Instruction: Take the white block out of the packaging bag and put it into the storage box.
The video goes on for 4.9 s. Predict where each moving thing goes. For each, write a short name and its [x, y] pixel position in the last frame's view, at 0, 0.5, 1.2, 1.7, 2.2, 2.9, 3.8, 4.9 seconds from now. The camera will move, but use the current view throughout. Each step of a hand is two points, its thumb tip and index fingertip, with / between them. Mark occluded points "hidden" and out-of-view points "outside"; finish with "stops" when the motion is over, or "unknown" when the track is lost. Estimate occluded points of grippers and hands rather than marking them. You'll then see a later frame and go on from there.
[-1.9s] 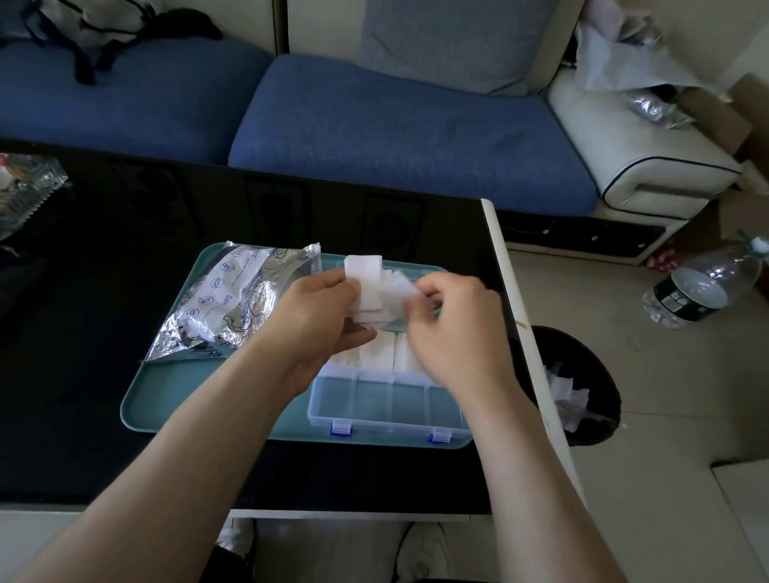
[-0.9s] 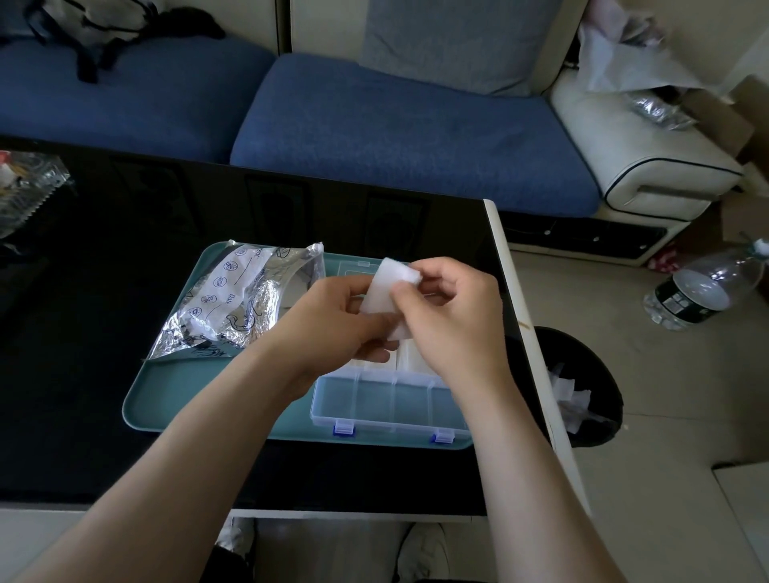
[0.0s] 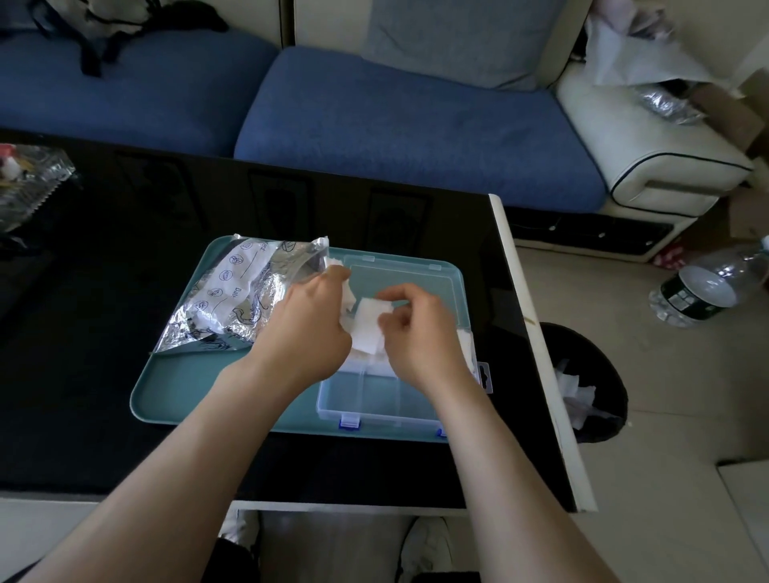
small stack of white pads: [370, 325] [342, 339] [350, 347] stops
small stack of white pads: [345, 295] [328, 271] [346, 290] [381, 266] [402, 282] [398, 285] [398, 277] [375, 298]
left hand: [326, 320]/[344, 267] [321, 366]/[344, 272] [361, 319]/[357, 268] [376, 281]/[363, 256] [404, 299]/[405, 261] [382, 292]/[399, 260] [367, 274]/[378, 253] [364, 265]/[382, 274]
right hand: [391, 314]/[380, 298] [357, 331]/[352, 306] [393, 289]/[378, 288] [408, 255]/[407, 240] [427, 262]/[433, 253] [425, 268]/[413, 249] [425, 278]/[420, 264] [390, 281]/[379, 254]

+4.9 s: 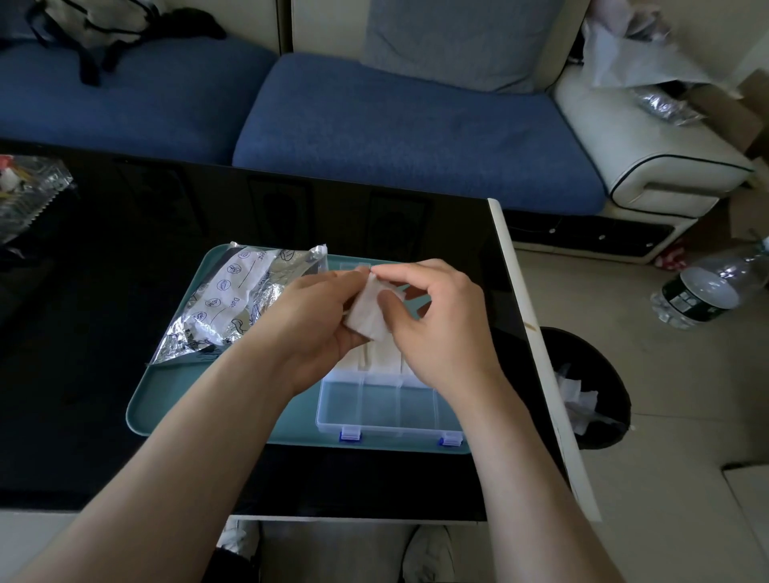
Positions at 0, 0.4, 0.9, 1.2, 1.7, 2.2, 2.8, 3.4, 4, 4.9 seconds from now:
silver foil packaging bag: [238, 298] [238, 298] [238, 298] [238, 298] [238, 298] [223, 292] [216, 305] [217, 306] [215, 310] [230, 316]
small stack of white pads: [373, 308] [384, 304] [397, 344] [381, 351] [370, 357] [380, 355] [391, 353] stops
small stack of white pads: hidden hidden hidden hidden hidden hidden [276, 301] [276, 301] [301, 289] [375, 308]
left hand: [362, 275]/[380, 283] [373, 302]/[371, 281] [336, 358]/[359, 348] [333, 360]/[356, 343] [331, 347]/[366, 338] [275, 300]/[275, 259] [221, 308]/[224, 293] [223, 296]/[222, 294] [251, 290]/[252, 300] [365, 315]/[368, 311]
right hand: [388, 291]/[376, 263] [389, 290]/[386, 287] [410, 323]/[408, 309] [393, 334]/[382, 323] [392, 357]/[376, 360] [367, 314]/[349, 299] [278, 317]/[285, 301] [292, 315]/[280, 309] [310, 303]/[312, 278] [388, 324]/[386, 309]

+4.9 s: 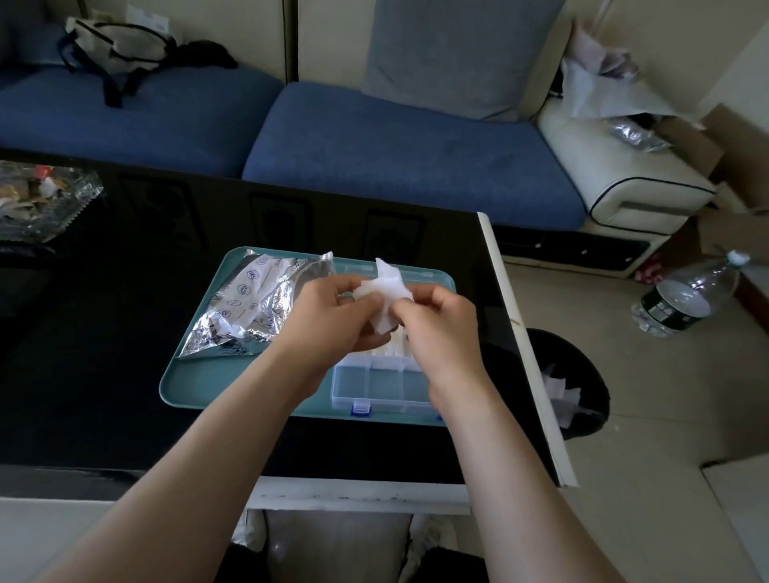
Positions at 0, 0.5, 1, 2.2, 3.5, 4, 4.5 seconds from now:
small stack of white pads: [383, 293] [393, 307] [399, 303] [393, 311] [396, 307] [381, 315] [375, 326]
left hand: [375, 299]/[376, 297] [370, 311]/[372, 305] [368, 293]/[391, 288] [375, 294]/[397, 298] [380, 282]/[400, 303] [368, 287]/[397, 309] [373, 293]/[394, 324]
right hand: [394, 305]/[392, 293] [448, 289]/[440, 277] [413, 297]/[413, 285] [409, 301]/[411, 296] [404, 291]/[416, 262] [357, 341]/[386, 292] [377, 319]/[376, 314]

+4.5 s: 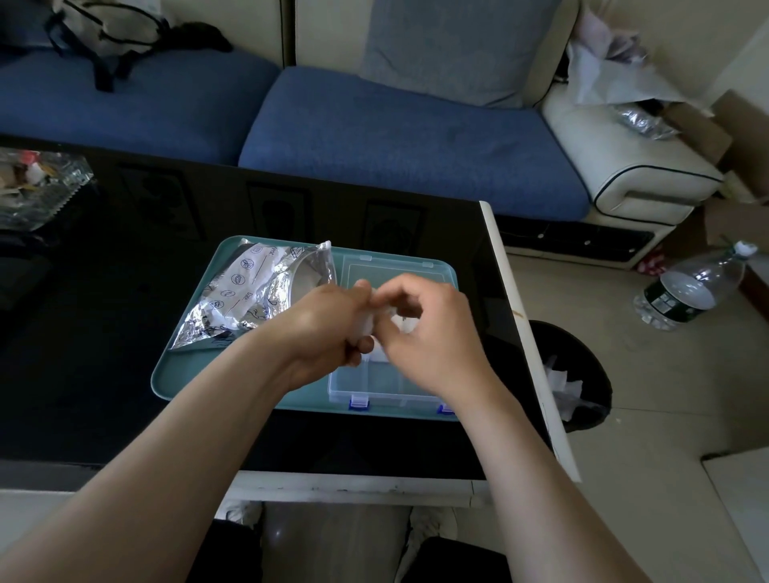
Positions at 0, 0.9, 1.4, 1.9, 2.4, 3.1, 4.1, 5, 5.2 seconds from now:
silver foil packaging bag: [252, 291] [252, 291] [241, 294] [247, 294] [239, 288] [233, 292] [234, 293] [249, 289] [249, 289]
small stack of white pads: [371, 317] [352, 372] [348, 380] stops
fanned bunch of white pads: hidden hidden hidden [300, 291] [292, 288] [306, 284] [336, 284] [369, 245] [358, 243]
left hand: [370, 283]/[392, 315] [327, 397]/[335, 343] [302, 287]/[296, 267] [256, 295]/[261, 280] [269, 296]/[256, 281] [262, 282]/[265, 258] [274, 279]/[293, 249] [371, 241]/[371, 243] [359, 243]/[356, 239]
right hand: [374, 310]/[372, 305] [366, 362]/[370, 353] [368, 367]/[363, 363] [326, 303]/[323, 283] [291, 304]/[297, 300] [322, 298]/[311, 286] [359, 296]/[349, 269] [416, 266]/[416, 219] [446, 267]/[451, 219]

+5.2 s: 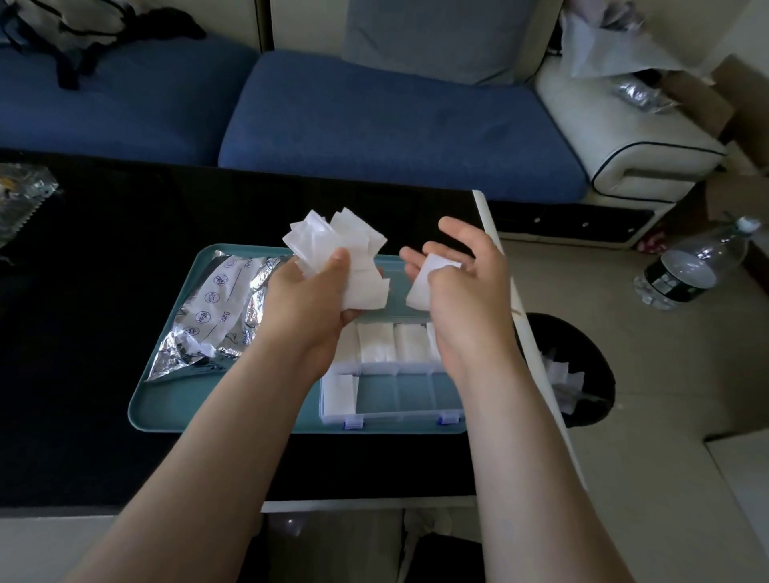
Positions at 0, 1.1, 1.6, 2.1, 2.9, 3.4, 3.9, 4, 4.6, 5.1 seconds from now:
fanned bunch of white pads: [340, 255] [349, 249] [343, 253] [376, 276] [374, 277] [375, 279] [380, 278] [383, 277] [383, 280] [369, 268]
left hand: [341, 254]/[339, 249] [339, 258]/[350, 247] [334, 262]/[345, 255] [357, 262]/[383, 271] [350, 261]/[376, 265] [368, 285]/[379, 275] [372, 280]/[387, 279] [384, 282]/[399, 276] [379, 295]/[394, 267] [355, 279]/[365, 253]
right hand: [437, 277]/[440, 224] [388, 293]/[379, 264] [407, 289]/[393, 281] [397, 280]/[387, 247] [410, 281]/[397, 260] [409, 272]/[402, 259] [420, 260]/[413, 237] [409, 263]/[404, 245] [401, 263]/[405, 254] [428, 262]/[432, 245]

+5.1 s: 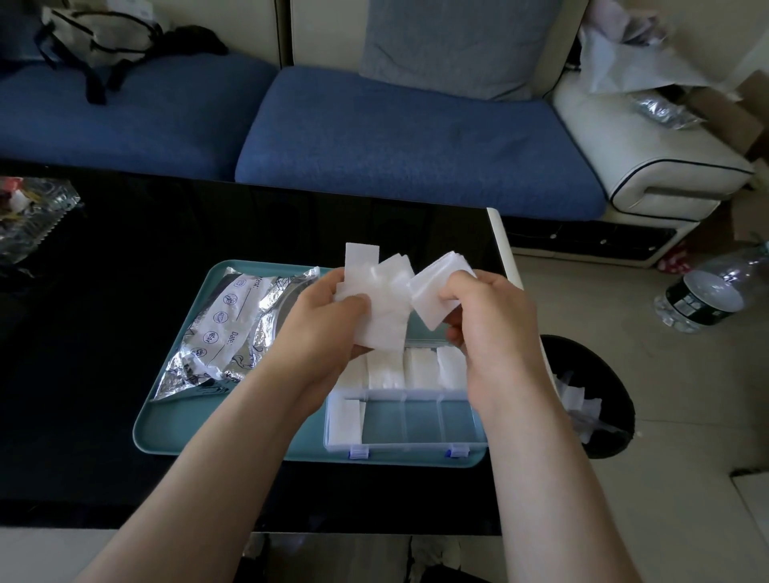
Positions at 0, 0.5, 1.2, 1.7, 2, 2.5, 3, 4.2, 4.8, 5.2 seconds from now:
fanned bunch of white pads: [377, 295] [382, 283] [362, 274] [368, 283] [378, 284] [374, 277] [341, 271] [338, 302] [354, 340] [353, 342]
thick stack of white pads: hidden hidden hidden hidden hidden hidden [380, 319] [397, 391] [389, 421] [387, 422]
left hand: [363, 304]/[374, 277] [364, 273]/[383, 274] [354, 289]/[359, 270] [342, 283]/[365, 274] [359, 285]/[383, 290] [388, 280]/[391, 289] [355, 282]/[353, 286] [327, 301]/[326, 302] [331, 344]/[337, 337] [330, 344]/[331, 339]
right hand: [439, 289]/[443, 271] [380, 307]/[408, 279] [434, 296]/[420, 280] [379, 308]/[395, 267] [376, 310]/[394, 272] [373, 314]/[379, 301] [393, 322]/[393, 304] [401, 380]/[393, 358] [395, 413]/[410, 383] [410, 410]/[415, 379]

